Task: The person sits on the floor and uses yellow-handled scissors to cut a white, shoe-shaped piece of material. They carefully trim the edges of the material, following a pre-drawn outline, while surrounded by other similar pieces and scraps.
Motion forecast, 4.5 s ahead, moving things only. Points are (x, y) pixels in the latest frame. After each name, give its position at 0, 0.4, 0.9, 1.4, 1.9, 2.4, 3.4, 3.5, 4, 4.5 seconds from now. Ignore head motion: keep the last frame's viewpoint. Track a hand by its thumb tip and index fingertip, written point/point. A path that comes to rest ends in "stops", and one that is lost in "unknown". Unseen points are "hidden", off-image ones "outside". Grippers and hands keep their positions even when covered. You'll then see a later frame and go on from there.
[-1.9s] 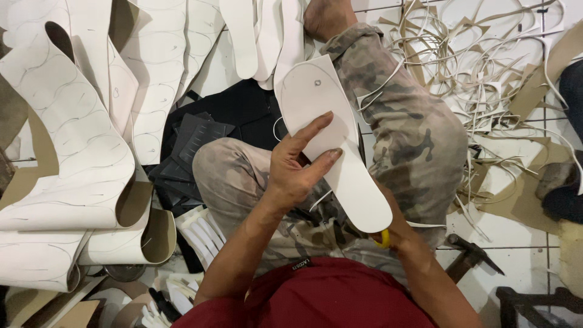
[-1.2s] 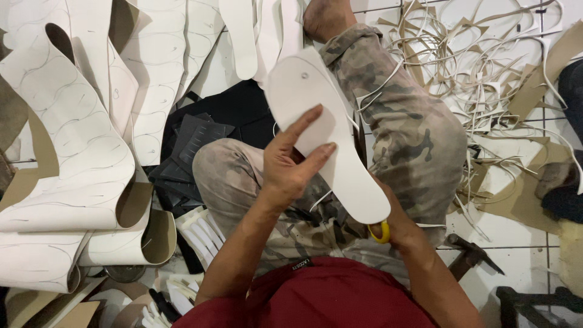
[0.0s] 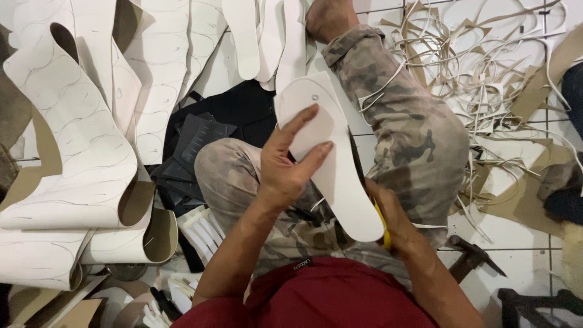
white shoe-shaped insole piece: (330, 157) (340, 169) (329, 167) (333, 177) (324, 181) (330, 189) (313, 178) (303, 167) (289, 168) (284, 160)
yellow-handled scissors: (366, 187) (372, 182) (372, 184) (370, 183) (372, 182) (376, 178) (382, 179) (386, 173) (370, 177) (376, 176)
left hand: (329, 147)/(310, 107) (341, 159)/(328, 119) (335, 162)/(326, 121) (342, 164)/(334, 130) (336, 168)/(334, 130) (345, 176)/(350, 139) (302, 158)/(313, 107) (289, 141)/(308, 109) (357, 152)/(345, 141) (352, 158)/(347, 152)
right hand: (351, 217)/(348, 190) (366, 204)/(349, 175) (366, 192)/(359, 196) (355, 194)/(354, 178) (367, 191)/(357, 193) (370, 179)/(354, 176) (380, 190)/(376, 201) (381, 180)/(373, 197) (355, 182)/(351, 184) (368, 181)/(356, 183)

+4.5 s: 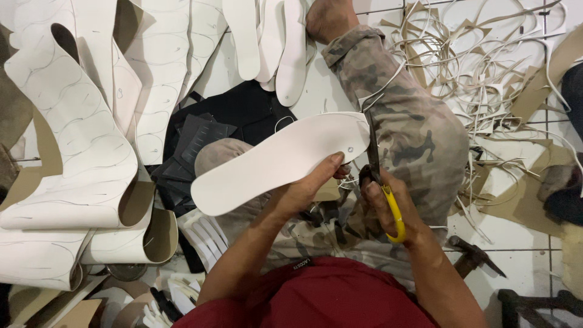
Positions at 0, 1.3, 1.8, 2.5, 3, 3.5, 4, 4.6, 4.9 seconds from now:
white shoe-shaped insole piece: (284, 160) (271, 122) (274, 112) (291, 89) (300, 95) (308, 99) (309, 101) (306, 97) (306, 97)
left hand: (353, 158)/(348, 153) (343, 147)/(336, 138) (338, 152)/(332, 132) (330, 150)/(311, 116) (331, 154)/(316, 119) (334, 159)/(322, 123) stops
right hand: (369, 181)/(357, 184) (357, 192)/(353, 186) (367, 188)/(363, 197) (360, 191)/(351, 190) (366, 183)/(358, 195) (366, 184)/(360, 190) (370, 183)/(363, 192) (367, 186)/(359, 199) (369, 187)/(365, 203)

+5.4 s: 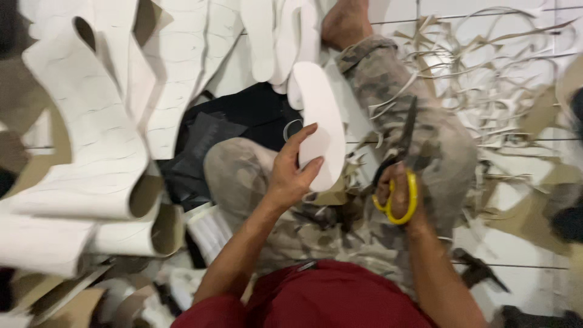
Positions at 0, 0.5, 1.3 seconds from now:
white shoe-shaped insole piece: (319, 126) (280, 41) (280, 41)
yellow-handled scissors: (400, 162) (396, 159) (388, 158)
long tan offcut scrap: (332, 194) (332, 194) (353, 104)
left hand: (321, 158)/(315, 124) (318, 135)/(310, 110) (334, 134)/(328, 108)
right hand: (399, 163)/(382, 181) (396, 161)/(376, 177) (383, 159)/(370, 177)

